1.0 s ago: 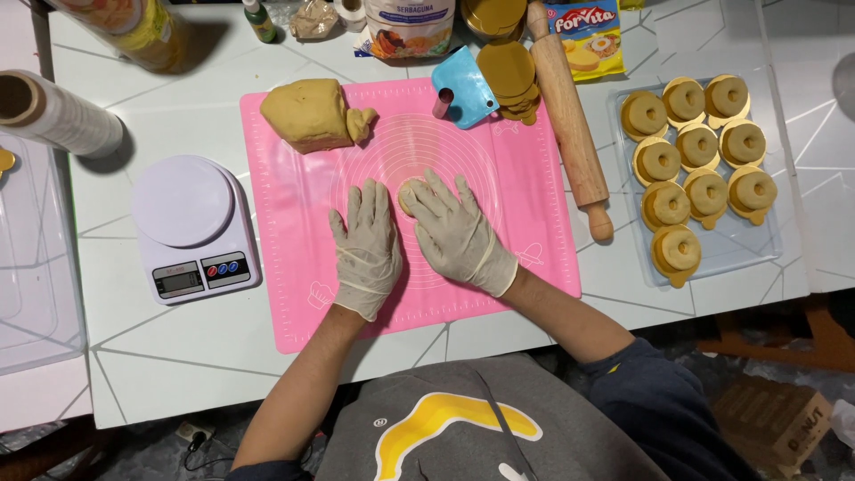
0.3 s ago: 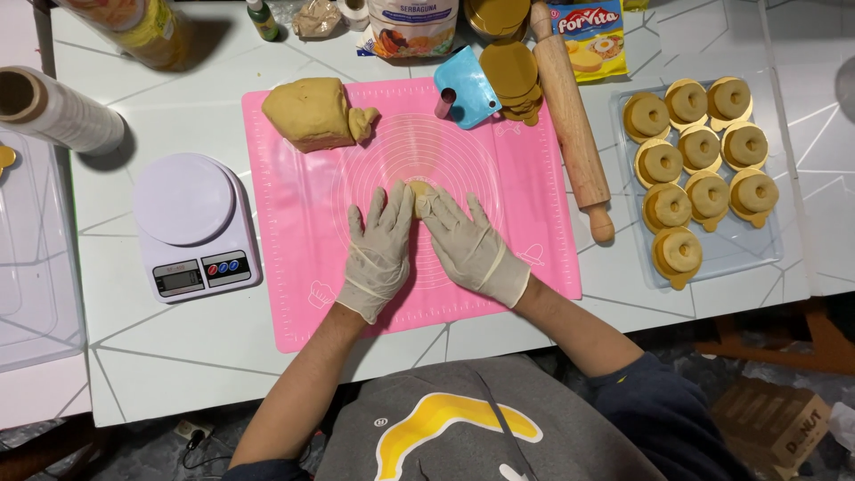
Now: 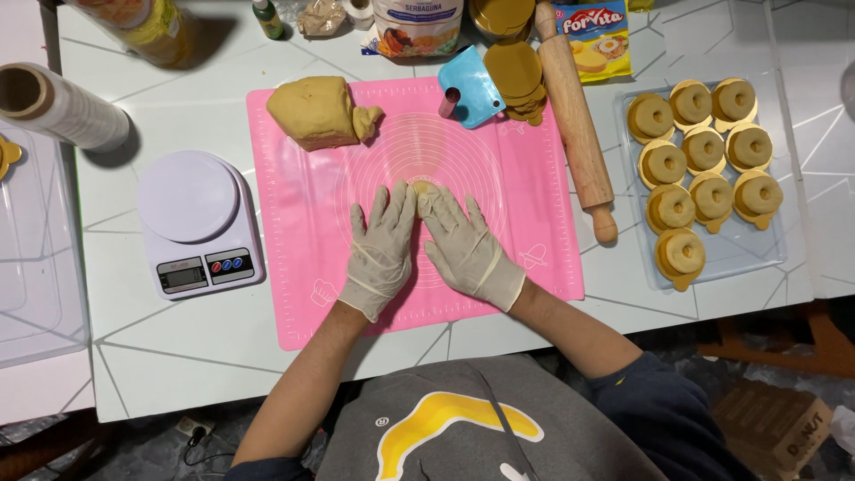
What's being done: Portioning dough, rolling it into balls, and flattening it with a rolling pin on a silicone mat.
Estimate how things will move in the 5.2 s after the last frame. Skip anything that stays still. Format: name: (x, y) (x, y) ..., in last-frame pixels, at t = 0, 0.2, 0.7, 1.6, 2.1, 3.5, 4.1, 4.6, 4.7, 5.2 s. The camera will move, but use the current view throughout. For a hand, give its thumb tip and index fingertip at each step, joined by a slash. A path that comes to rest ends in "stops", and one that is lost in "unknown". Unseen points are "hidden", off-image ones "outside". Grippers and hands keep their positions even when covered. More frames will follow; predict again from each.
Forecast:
left hand: (402, 240)/(414, 192) (400, 237)/(412, 192) (382, 226)/(368, 182) (385, 225)/(369, 180) (409, 232)/(413, 192) (420, 243)/(423, 191) (375, 223)/(366, 169) (377, 227)/(370, 174) stops
right hand: (427, 247)/(421, 204) (423, 242)/(423, 194) (411, 240)/(416, 192) (396, 237)/(409, 183) (427, 227)/(422, 184) (407, 253)/(421, 195) (406, 252)/(414, 193) (398, 244)/(406, 187) (396, 248)/(405, 189) (402, 254)/(404, 202)

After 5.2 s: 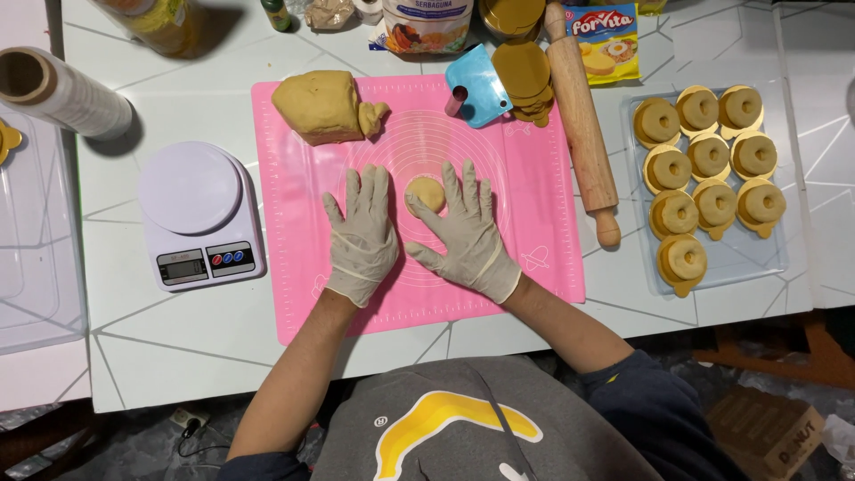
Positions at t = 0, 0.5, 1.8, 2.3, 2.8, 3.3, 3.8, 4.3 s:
left hand: (381, 222)/(382, 169) (401, 228)/(421, 182) (415, 237)/(427, 188) (408, 233)/(414, 184) (394, 225)/(383, 176) (394, 225)/(385, 176) (393, 229)/(387, 178) (405, 228)/(413, 182)
right hand: (405, 251)/(409, 198) (419, 263)/(427, 209) (415, 236)/(438, 181) (419, 236)/(433, 184) (401, 240)/(421, 183) (396, 245)/(405, 188) (400, 251)/(405, 197) (421, 253)/(427, 202)

